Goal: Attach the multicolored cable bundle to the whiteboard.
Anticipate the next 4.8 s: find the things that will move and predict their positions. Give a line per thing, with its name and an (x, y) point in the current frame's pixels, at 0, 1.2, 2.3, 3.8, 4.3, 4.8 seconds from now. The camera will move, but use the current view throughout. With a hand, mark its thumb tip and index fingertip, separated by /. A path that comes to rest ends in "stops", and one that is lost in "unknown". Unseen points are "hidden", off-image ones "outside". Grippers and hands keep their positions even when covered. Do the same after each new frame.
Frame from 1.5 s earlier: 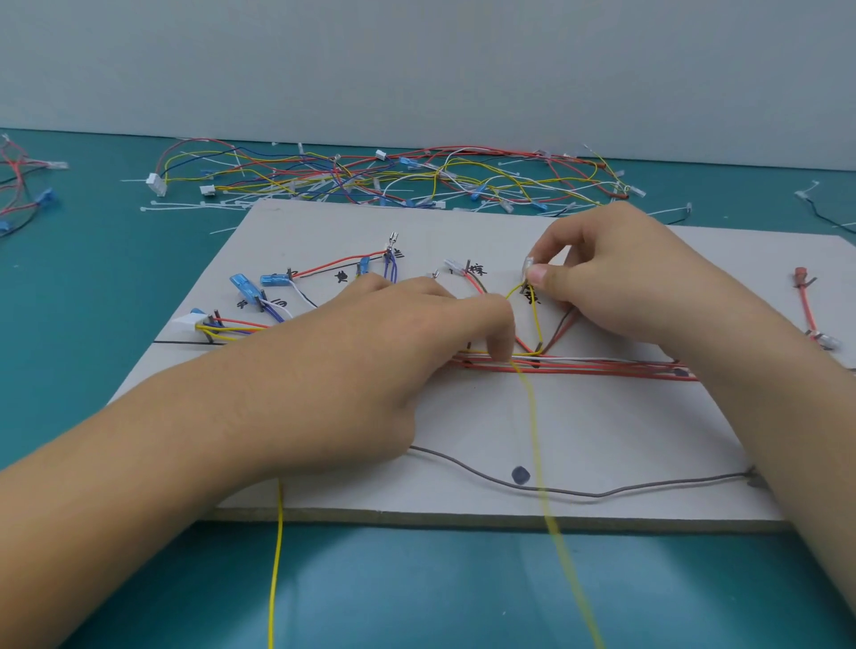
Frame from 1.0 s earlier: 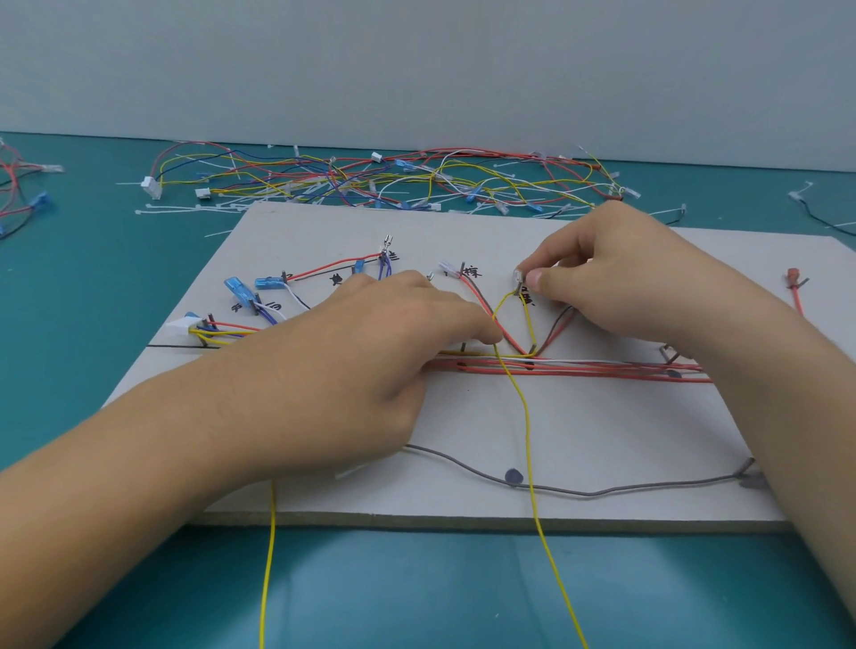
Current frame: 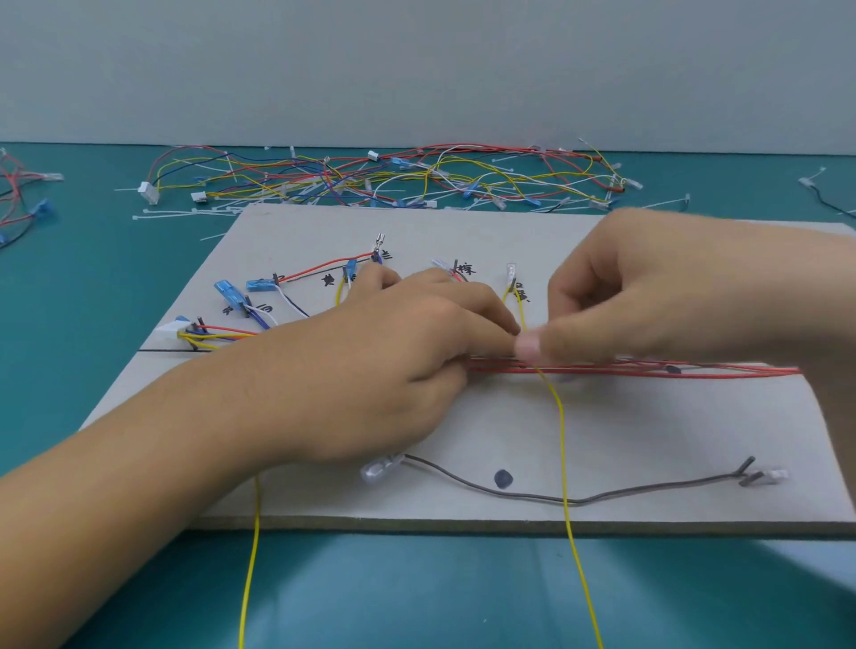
multicolored cable bundle: (495, 365) (536, 363) (543, 365) (387, 371) (442, 367) (281, 372)
white wiring board: (502, 381) (501, 381) (508, 384) (373, 392) (473, 454) (473, 454)
left hand: (447, 350)/(536, 354) (523, 342)/(520, 347) (524, 338)/(532, 345) (379, 360)/(405, 349) (452, 354)/(410, 324) (522, 333)/(511, 342)
right hand: (502, 345)/(542, 346) (594, 350)/(599, 363) (580, 306)/(584, 307) (544, 331)/(560, 325) (533, 345)/(541, 330) (595, 317)/(584, 301)

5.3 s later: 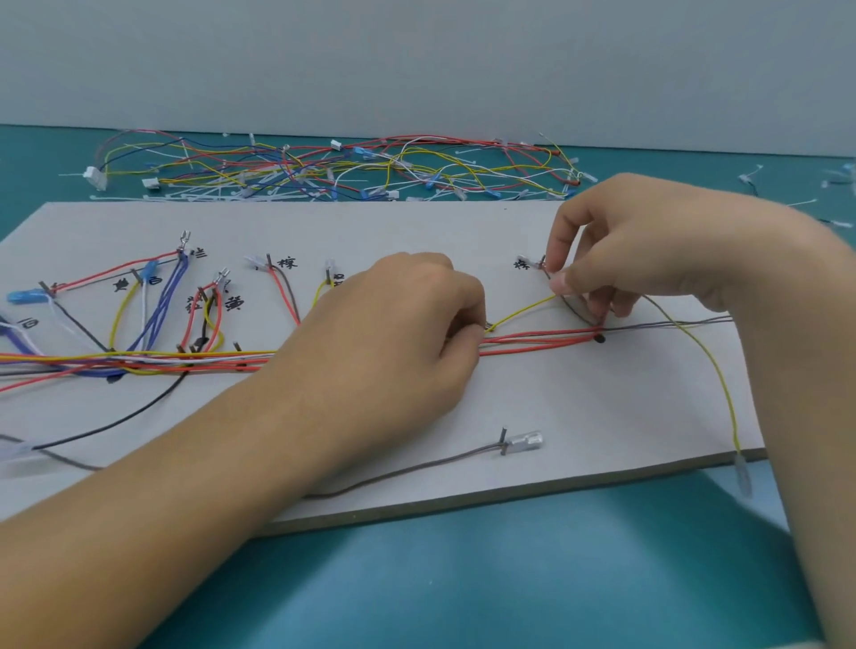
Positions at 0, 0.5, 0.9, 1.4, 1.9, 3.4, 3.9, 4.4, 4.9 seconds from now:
multicolored cable bundle: (254, 360) (249, 360) (192, 356) (236, 360) (250, 361) (405, 384) (496, 375) (164, 381) (177, 383)
white wiring board: (428, 435) (428, 435) (391, 420) (244, 385) (244, 414) stops
left hand: (475, 321)/(479, 333) (477, 319)/(473, 329) (464, 316)/(463, 329) (348, 321)/(349, 331) (351, 322)/(350, 333) (387, 375)/(384, 381) (480, 361)/(473, 363) (510, 362)/(505, 366) (503, 352)/(501, 359)
right hand: (554, 287)/(555, 274) (543, 261)/(548, 267) (557, 248)/(551, 248) (454, 256)/(461, 269) (482, 276)/(491, 286) (546, 345)/(533, 325) (574, 361)/(566, 337) (561, 371)/(554, 342) (508, 346)/(518, 329)

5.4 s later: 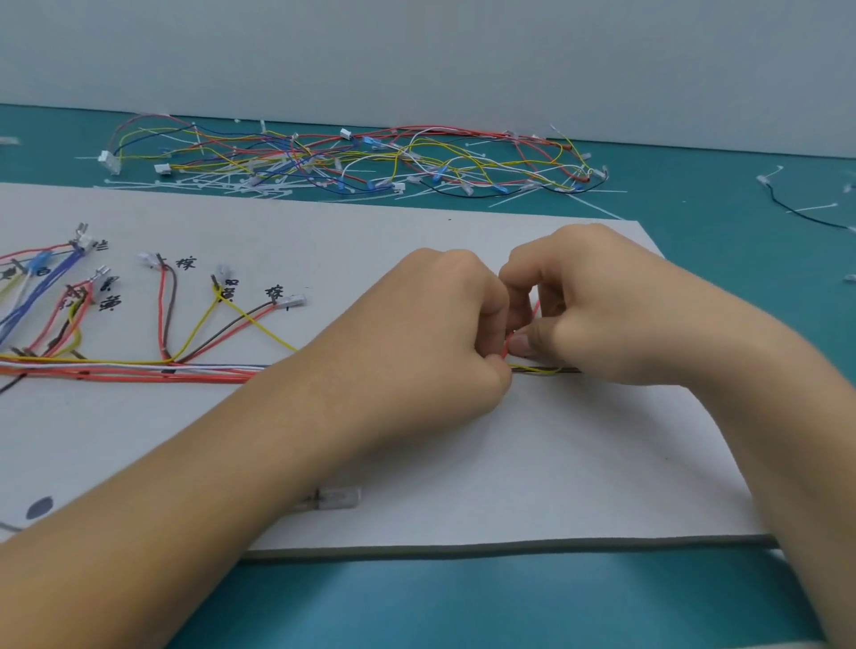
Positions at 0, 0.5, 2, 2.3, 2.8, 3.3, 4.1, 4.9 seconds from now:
multicolored cable bundle: (174, 369) (249, 373) (254, 375) (255, 375) (245, 374) (242, 369) (377, 361) (164, 363)
white wiring board: (234, 348) (234, 348) (234, 348) (234, 348) (234, 348) (234, 348) (234, 348) (129, 387)
left hand: (487, 352)/(486, 362) (379, 353)/(395, 344) (387, 358)/(395, 351) (382, 356)/(393, 349) (377, 363)/(392, 338) (383, 334)/(399, 323) (371, 354)/(388, 347) (461, 333)/(471, 341)
right hand: (518, 341)/(522, 336) (406, 316)/(425, 303) (479, 314)/(493, 319) (482, 298)/(502, 307) (493, 261)/(515, 294) (514, 256)/(521, 282) (402, 329)/(383, 329) (488, 341)/(473, 332)

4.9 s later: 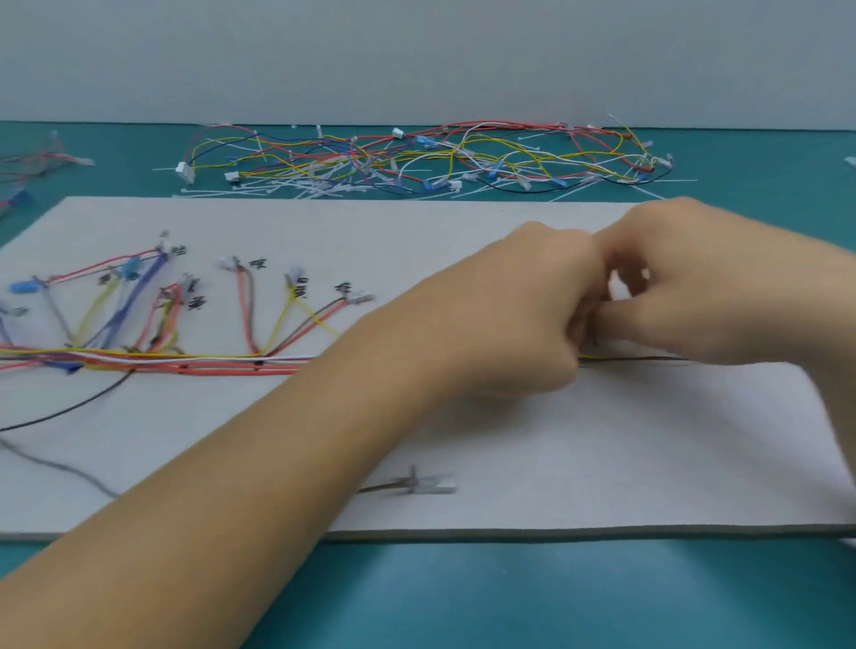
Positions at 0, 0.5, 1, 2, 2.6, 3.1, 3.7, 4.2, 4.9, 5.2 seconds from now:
multicolored cable bundle: (261, 363) (310, 362) (361, 362) (430, 359) stops
white wiring board: (241, 385) (304, 383) (359, 382) (422, 383) (432, 381) stops

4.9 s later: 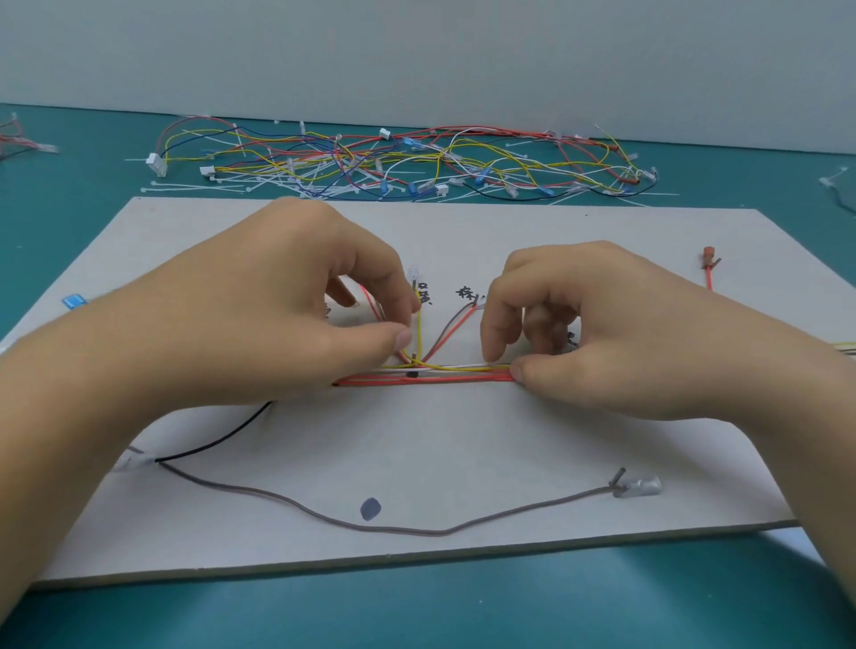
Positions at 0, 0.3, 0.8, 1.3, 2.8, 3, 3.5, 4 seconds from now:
multicolored cable bundle: (415, 372) (416, 371) (415, 372) (414, 374) (463, 374) (462, 375) (493, 374) (493, 376)
white wiring board: (411, 395) (411, 395) (411, 395) (411, 395) (527, 400) (527, 399) (573, 399) (567, 401)
left hand: (406, 331)/(411, 339) (378, 309)/(391, 310) (331, 305)/(327, 277) (294, 306)/(311, 291) (256, 253)/(251, 255) (245, 256)/(236, 256) (281, 268)/(257, 247) (230, 306)/(226, 275)
right hand: (518, 369)/(493, 363) (493, 347)/(490, 346) (541, 326)/(547, 330) (547, 346)/(565, 336) (526, 350)/(528, 359) (526, 348)/(528, 353) (563, 348)/(555, 347) (554, 338)/(557, 347)

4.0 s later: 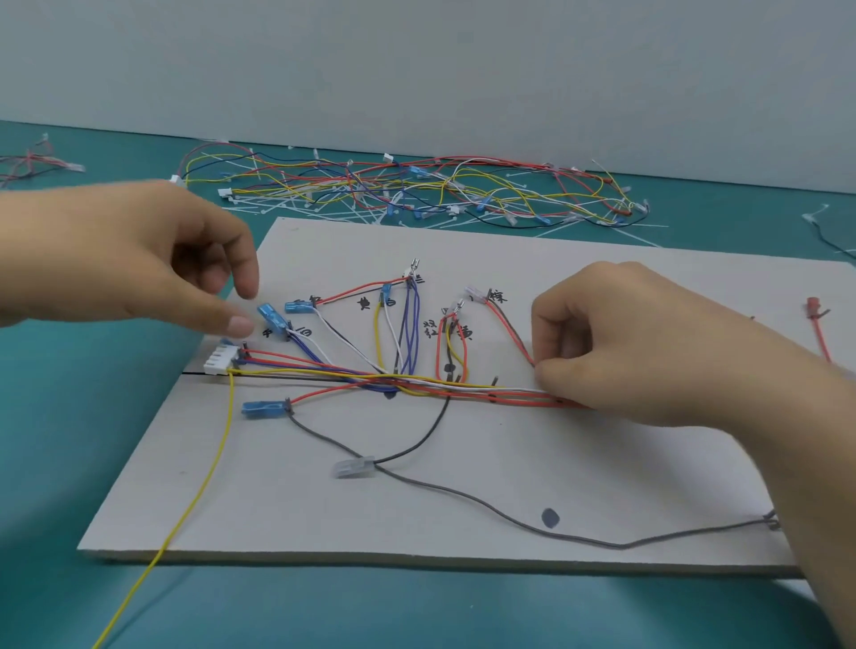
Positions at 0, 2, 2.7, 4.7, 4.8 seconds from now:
left hand: (247, 321)/(242, 292) (348, 427)/(338, 384) (441, 375)/(412, 370) unknown
right hand: (546, 359)/(548, 368) (504, 325)/(500, 327) (544, 387)/(542, 390) unknown

